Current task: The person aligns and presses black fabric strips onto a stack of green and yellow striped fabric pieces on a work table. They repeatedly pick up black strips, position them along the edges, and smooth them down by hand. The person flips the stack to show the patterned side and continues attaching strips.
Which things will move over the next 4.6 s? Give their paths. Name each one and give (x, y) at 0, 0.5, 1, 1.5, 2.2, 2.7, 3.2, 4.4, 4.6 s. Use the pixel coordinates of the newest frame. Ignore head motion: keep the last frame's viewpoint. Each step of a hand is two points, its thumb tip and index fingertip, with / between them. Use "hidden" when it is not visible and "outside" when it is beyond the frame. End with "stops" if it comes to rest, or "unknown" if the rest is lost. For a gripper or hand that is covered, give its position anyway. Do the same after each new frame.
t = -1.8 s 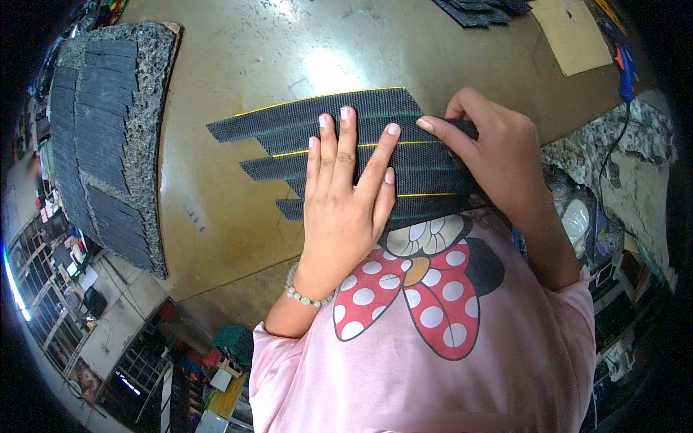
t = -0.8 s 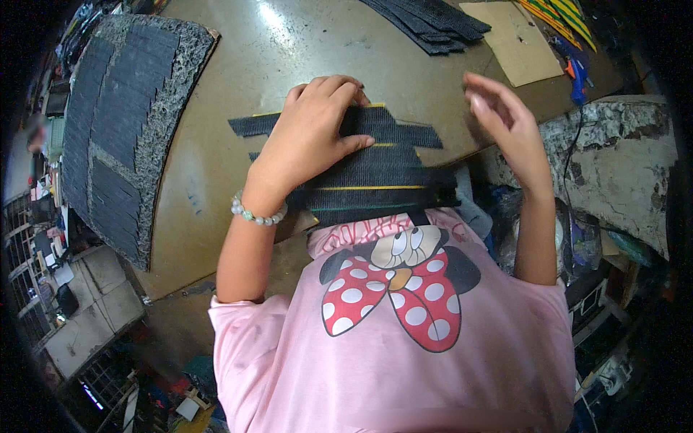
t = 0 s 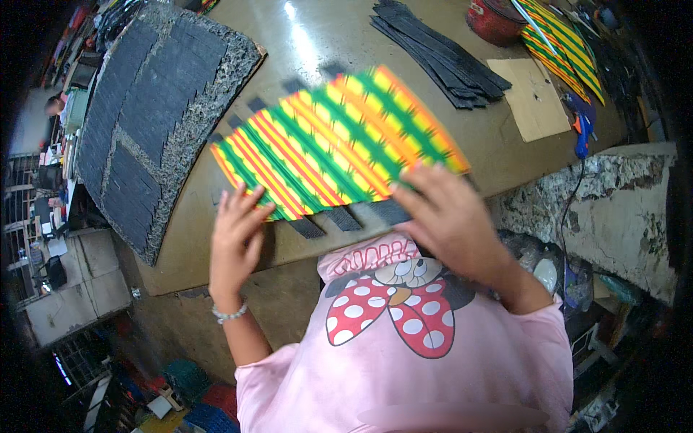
striped fabric panel backed with black strips: (338, 149) (321, 162) (324, 164) (332, 159) (338, 187) (339, 192) stops
left hand: (248, 228)/(261, 206) (325, 184)/(288, 144) (326, 136)/(299, 105) (339, 122)/(323, 104) (366, 140)/(362, 114) (383, 149)/(366, 137) (383, 143)/(372, 131) (379, 141)/(367, 135) (376, 144)/(364, 135)
right hand: (411, 217)/(403, 181) (360, 161)/(375, 112) (342, 139)/(349, 95) (379, 106)/(379, 88) (383, 132)/(373, 119) (396, 141)/(401, 135) (398, 139)/(399, 135) (384, 133)/(388, 133) (385, 140)/(386, 138)

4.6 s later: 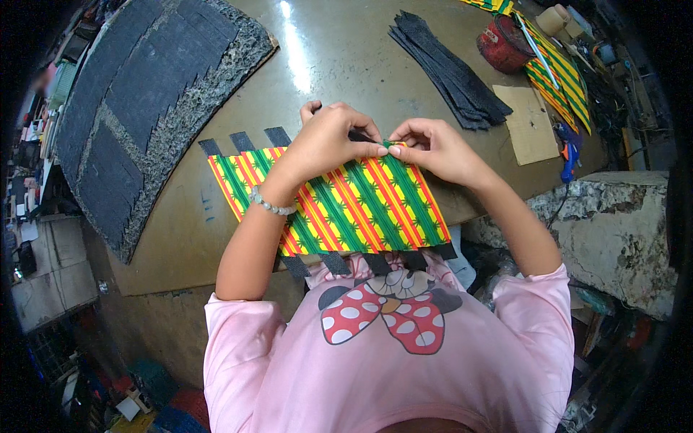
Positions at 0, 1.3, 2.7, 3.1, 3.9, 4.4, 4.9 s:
striped fabric panel backed with black strips: (334, 201) (323, 190) (331, 192) (321, 188) (321, 188) (327, 196) (326, 199)
striped fabric strip with black backing: hidden (402, 181) (531, 215) (499, 171) (438, 124) (403, 105) (403, 105)
left hand: (381, 155)/(368, 145) (406, 197)/(388, 152) (429, 203)/(422, 160) (450, 222)/(446, 213) (410, 210)/(400, 208) (361, 161)/(341, 126) (369, 160)/(352, 146)
right hand: (391, 152)/(390, 149) (421, 208)/(421, 196) (530, 224)/(520, 206) (481, 199)/(478, 177) (436, 162)/(432, 132) (363, 143)/(362, 126) (374, 150)/(385, 145)

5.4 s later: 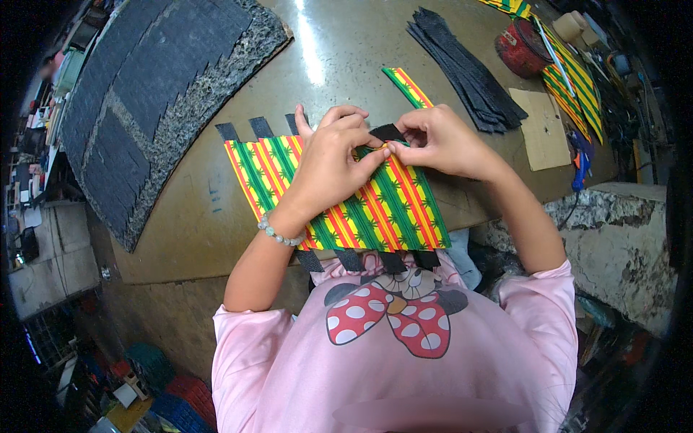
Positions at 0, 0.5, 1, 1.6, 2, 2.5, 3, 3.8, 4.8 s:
striped fabric panel backed with black strips: (341, 200) (343, 201) (337, 201) (328, 195) (328, 188) (333, 192) (338, 193) (326, 194) (333, 209)
striped fabric strip with black backing: hidden hidden (418, 208) (428, 207) (362, 190) (437, 310) (465, 184) (437, 99) (437, 99)
left hand: (387, 156)/(375, 150) (380, 159)/(374, 154) (374, 149)/(366, 140) (411, 199)/(403, 156) (413, 212)/(403, 166) (415, 209)/(404, 163) (496, 185)/(478, 178) (346, 151)/(334, 118) (359, 153)/(347, 147)
right hand: (393, 153)/(406, 142) (390, 157)/(409, 146) (406, 181)/(399, 171) (449, 226)/(460, 164) (426, 220)/(423, 206) (462, 271)/(451, 261) (488, 187)/(479, 133) (355, 135)/(356, 125) (366, 148)/(368, 141)

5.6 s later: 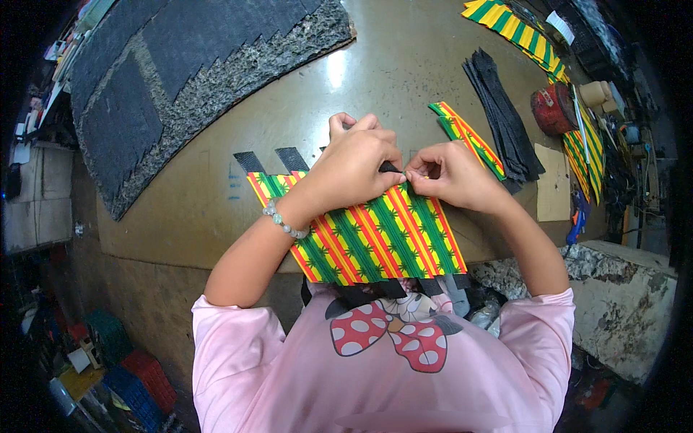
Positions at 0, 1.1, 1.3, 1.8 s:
left hand: (398, 181)/(391, 172) (400, 188)/(395, 184) stops
right hand: (411, 180)/(414, 177) (416, 191)/(423, 188) (414, 192)/(423, 189) (421, 180)/(411, 169)

